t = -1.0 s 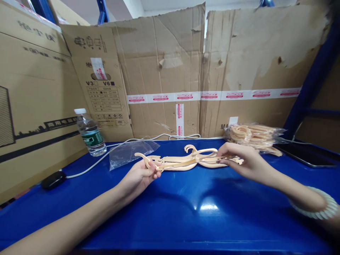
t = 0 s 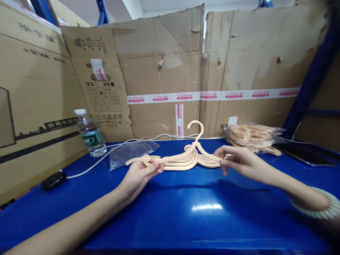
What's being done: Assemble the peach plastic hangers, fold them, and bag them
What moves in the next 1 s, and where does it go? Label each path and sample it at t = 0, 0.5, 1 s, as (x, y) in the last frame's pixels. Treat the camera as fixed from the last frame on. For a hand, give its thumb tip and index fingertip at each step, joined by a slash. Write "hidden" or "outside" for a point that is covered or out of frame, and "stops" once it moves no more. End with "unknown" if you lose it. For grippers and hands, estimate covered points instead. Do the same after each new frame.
peach folding plastic hanger: (195, 147) (197, 160) (199, 163)
left hand: (163, 163)/(157, 164) (175, 205)/(187, 203) (176, 205)/(184, 183)
right hand: (218, 161)/(216, 161) (224, 172)/(222, 170) (212, 168)/(204, 157)

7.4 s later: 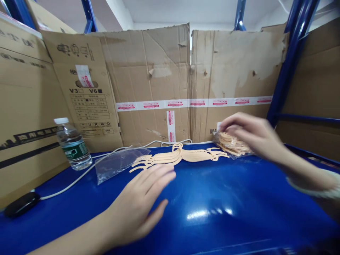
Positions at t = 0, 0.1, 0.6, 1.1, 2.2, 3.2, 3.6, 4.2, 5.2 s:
peach folding plastic hanger: (180, 157) (180, 157) (181, 159) (189, 145) (183, 158) (182, 159) (189, 195) (178, 192) (185, 182)
left hand: (164, 202)/(173, 180) (168, 188)/(169, 166) (165, 183)/(166, 168) (164, 177)/(163, 168) (164, 174)/(161, 172) (163, 170)/(161, 167) (169, 174)/(168, 174) (171, 173)/(169, 173) (176, 202)/(182, 186)
right hand: (221, 134)/(216, 130) (213, 150)/(207, 149) (206, 161)/(208, 164) (215, 156)/(220, 156) (212, 163)/(210, 165) (210, 163)/(202, 159) (205, 170)/(202, 159) (195, 202)/(186, 190) (197, 199)/(184, 176)

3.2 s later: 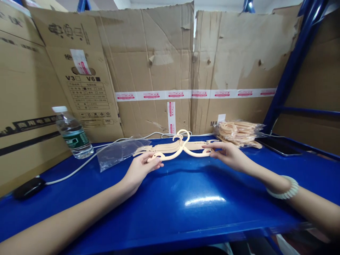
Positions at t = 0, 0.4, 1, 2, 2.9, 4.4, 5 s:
peach folding plastic hanger: (182, 148) (189, 181) (178, 178) (185, 169) (187, 170) (183, 174) (181, 173)
left hand: (163, 158)/(161, 156) (170, 162)/(168, 162) (171, 161)/(169, 161) (176, 187)/(182, 173) (178, 186)/(184, 163) (172, 187)/(176, 179) (171, 185)/(175, 179)
right hand: (209, 153)/(202, 149) (204, 159)/(202, 149) (194, 187)/(185, 177) (196, 184)/(184, 164) (196, 190)/(192, 178) (198, 187)/(189, 183) (199, 189)/(187, 181)

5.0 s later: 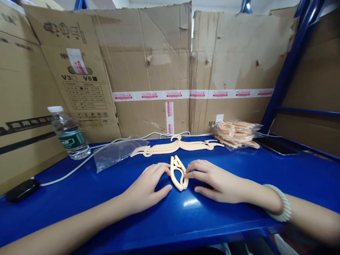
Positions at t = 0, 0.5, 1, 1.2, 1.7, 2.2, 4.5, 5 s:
left hand: (169, 186)/(172, 179) (169, 186)/(173, 179) (169, 185)/(172, 178) (168, 185)/(172, 179) (169, 185)/(171, 180) (169, 186)/(171, 180) (162, 155)/(167, 148) (163, 155)/(166, 152)

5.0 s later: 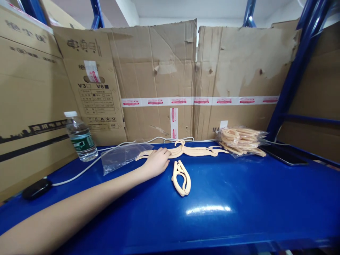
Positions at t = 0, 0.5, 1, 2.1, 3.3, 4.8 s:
peach folding plastic hanger: (183, 152) (183, 152) (184, 153) (185, 152) (187, 149) (191, 168)
left hand: (168, 160)/(170, 157) (167, 159)/(170, 157) (162, 157)/(165, 158) (162, 161)/(169, 156) (165, 159)/(162, 152) (184, 182)/(184, 164)

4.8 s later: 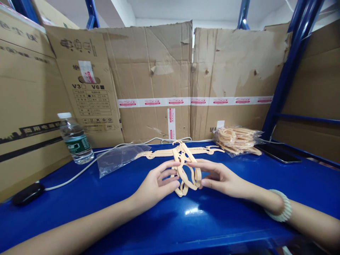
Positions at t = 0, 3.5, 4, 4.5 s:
peach folding plastic hanger: (188, 169) (198, 177) (198, 177) (196, 179)
right hand: (201, 183)/(187, 165) (197, 180)/(193, 175) (198, 181)/(193, 175) (202, 201)/(190, 175)

